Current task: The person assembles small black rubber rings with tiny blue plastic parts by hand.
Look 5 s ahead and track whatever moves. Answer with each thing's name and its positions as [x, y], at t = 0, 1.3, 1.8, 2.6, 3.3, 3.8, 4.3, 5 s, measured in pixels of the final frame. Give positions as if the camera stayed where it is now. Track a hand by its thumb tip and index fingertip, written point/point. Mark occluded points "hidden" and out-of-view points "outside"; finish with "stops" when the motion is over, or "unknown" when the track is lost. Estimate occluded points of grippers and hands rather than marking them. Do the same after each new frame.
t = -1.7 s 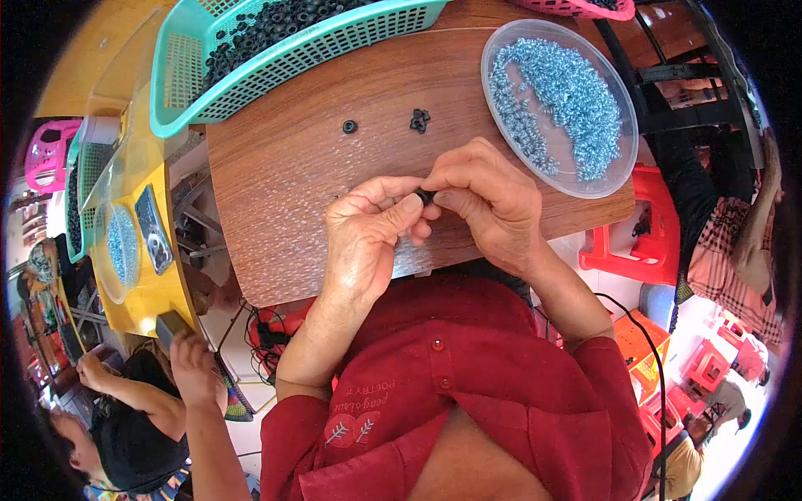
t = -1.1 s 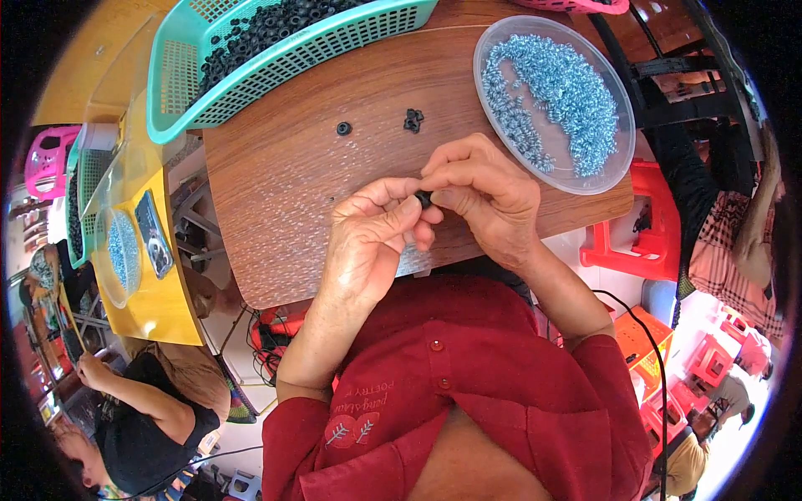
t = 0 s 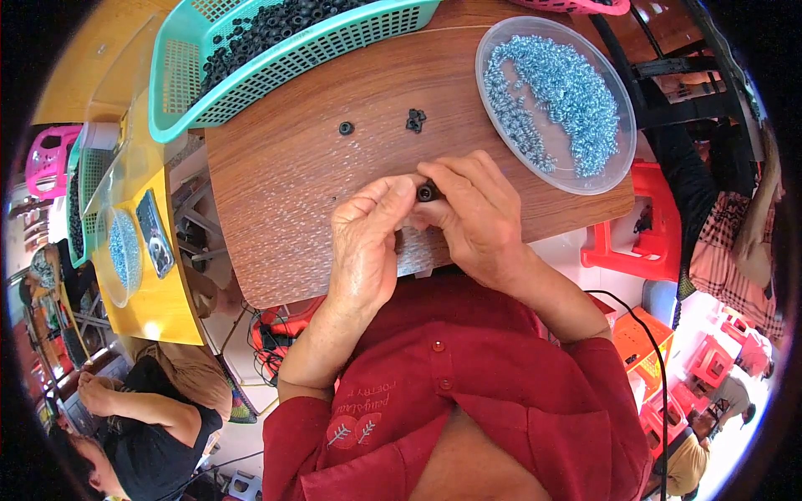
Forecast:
black rubber ring: [426, 193] [446, 174] hidden hidden hidden hidden hidden hidden
black rubber ring: [346, 128] [346, 128] [343, 126] [404, 175] [398, 196] [418, 196] [415, 193] [421, 194]
left hand: [401, 189]/[416, 182] [366, 188]/[371, 177] [346, 136]/[340, 118] [396, 185]/[395, 166] [394, 200]/[395, 184] [413, 202]/[414, 185] [410, 199]/[410, 184] [412, 195]/[414, 183]
right hand: [430, 203]/[431, 167] [445, 187]/[445, 153] outside [419, 191]/[413, 170] [542, 158]/[533, 139] [564, 134]/[561, 126] [550, 122]/[551, 120] [571, 133]/[574, 131]

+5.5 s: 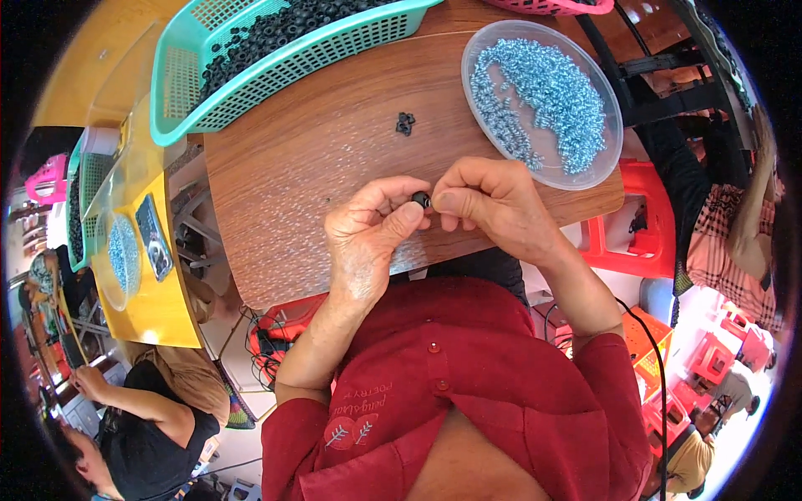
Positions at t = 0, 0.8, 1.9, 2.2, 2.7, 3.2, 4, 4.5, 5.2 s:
black rubber ring: [420, 199] [395, 205] [380, 191] [389, 196] [409, 214] [440, 268] [488, 341] [494, 321] [462, 280]
small black cap: hidden hidden [393, 180] [396, 192] [417, 211] hidden hidden hidden hidden
left hand: [418, 209]/[420, 186] [390, 214]/[392, 193] [374, 199]/[379, 180] [384, 203]/[386, 185] [405, 221]/[406, 198] [437, 275]/[433, 250] [476, 338]/[478, 330] [474, 316]/[477, 314] [445, 286]/[464, 291]
right hand: [439, 199]/[438, 207] [404, 201]/[416, 223] [403, 182]/[398, 172] [407, 192]/[402, 183] [427, 212]/[421, 207] [458, 268]/[449, 262] [501, 339]/[504, 342] [472, 338]/[499, 324] [455, 293]/[477, 279]

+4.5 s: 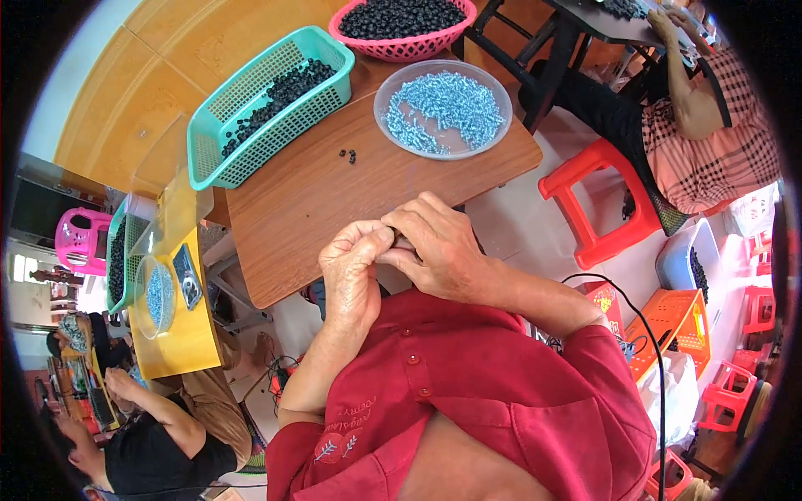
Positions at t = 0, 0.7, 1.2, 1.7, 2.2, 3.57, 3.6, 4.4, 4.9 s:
black rubber ring: [396, 234] [361, 207] [355, 205] [361, 181] hidden hidden hidden hidden hidden
handful of black rings: hidden hidden hidden hidden hidden hidden hidden [236, 118] [281, 126]
left hand: [378, 232]/[383, 234] [347, 208]/[367, 216] [342, 207]/[359, 213] [337, 189]/[342, 190] [342, 159]/[336, 147] [280, 122]/[268, 122] [281, 121]/[270, 123] [235, 90]/[242, 101] [326, 128]/[317, 136]
right hand: [389, 258]/[390, 226] [368, 225]/[367, 201] [362, 222]/[356, 198] [367, 191]/[361, 168] [419, 10]/outside [422, 95]/[416, 83] [422, 96]/[416, 84] [389, 113]/[383, 103] [366, 154]/[363, 145]

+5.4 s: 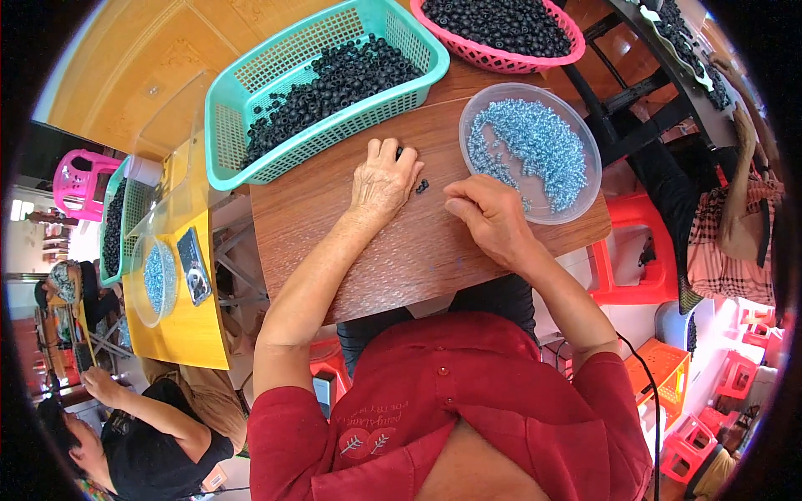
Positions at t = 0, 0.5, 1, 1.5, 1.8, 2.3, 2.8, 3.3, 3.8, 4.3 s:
handful of black rings: [400, 153] [395, 169] [386, 166] stops
black rubber ring: hidden hidden [362, 184] [362, 184] [368, 197] [401, 227] [396, 238] [404, 244] [415, 251] [418, 250]
left hand: [418, 168]/[409, 160] [384, 151]/[387, 134] [343, 168]/[346, 153] [362, 196]/[362, 175] [369, 204]/[368, 191] [403, 242]/[392, 220] [396, 244]/[396, 229] [402, 248]/[401, 236] [413, 255]/[414, 244] [415, 253]/[415, 244]
right hand: [453, 207]/[453, 197] [435, 205]/[434, 193] [439, 207]/[435, 194] [443, 212]/[440, 199] [437, 219]/[434, 204] [414, 234]/[410, 218] [425, 263]/[414, 239] [546, 190]/[542, 178] [550, 180]/[548, 170] [532, 184]/[525, 175]

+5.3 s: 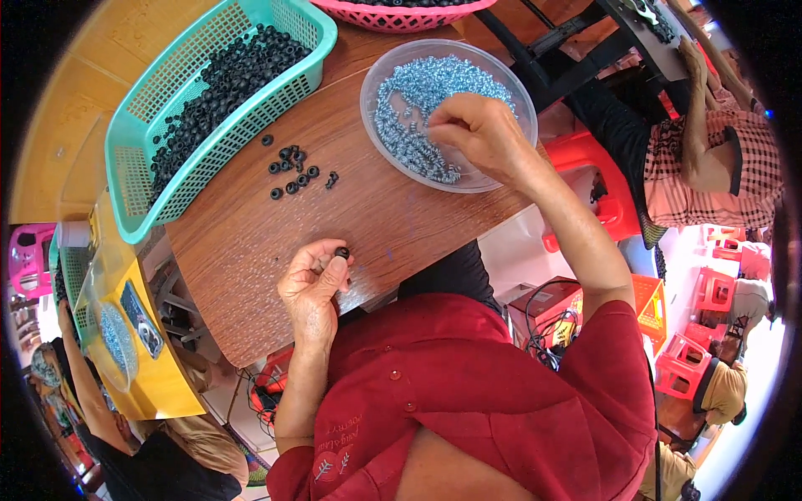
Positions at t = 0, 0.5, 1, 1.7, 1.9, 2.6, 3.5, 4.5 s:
black rubber ring: [341, 253] [342, 253] [345, 251] [344, 252] [344, 252] [344, 252] [364, 207] [322, 214]
tiny blue plastic part: hidden hidden hidden hidden hidden hidden [377, 209] [332, 219]
right hand: [441, 138]/[436, 126] [447, 139]/[436, 134] [431, 133]/[433, 128] [443, 132]/[429, 126] [452, 131]/[438, 120] [457, 138]/[455, 132] [390, 211]/[398, 206] [343, 228]/[342, 218]

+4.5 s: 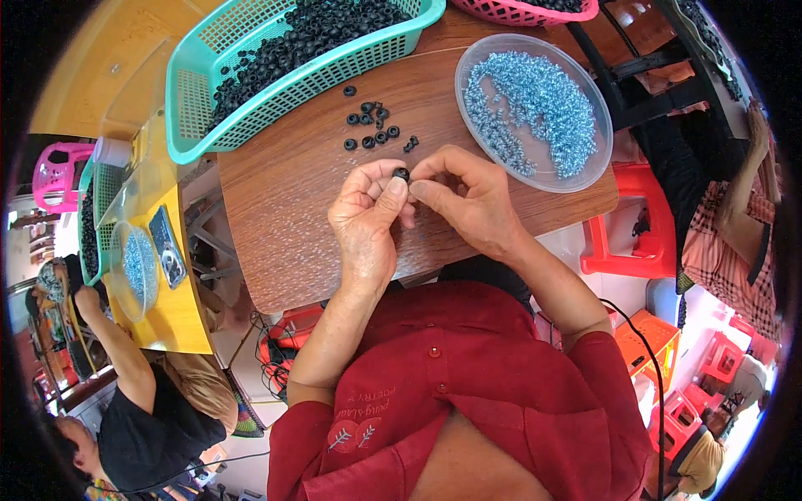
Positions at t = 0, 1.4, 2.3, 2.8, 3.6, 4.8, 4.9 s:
black rubber ring: [401, 174] [381, 204] [394, 204] [395, 207] [392, 205] hidden hidden
small black cap: hidden [413, 140] [400, 203] [404, 206] [399, 203] hidden hidden
left hand: [399, 180]/[395, 166] [378, 211]/[377, 198] [390, 211]/[391, 196] [389, 214]/[393, 198] [393, 214]/[391, 197] [395, 206]/[397, 201] [395, 206]/[397, 202]
right hand: [419, 193]/[420, 183] [422, 164]/[413, 149] [412, 208]/[404, 196] [415, 210]/[409, 197] [406, 205]/[405, 197] [422, 216]/[408, 194] [423, 217]/[407, 194]

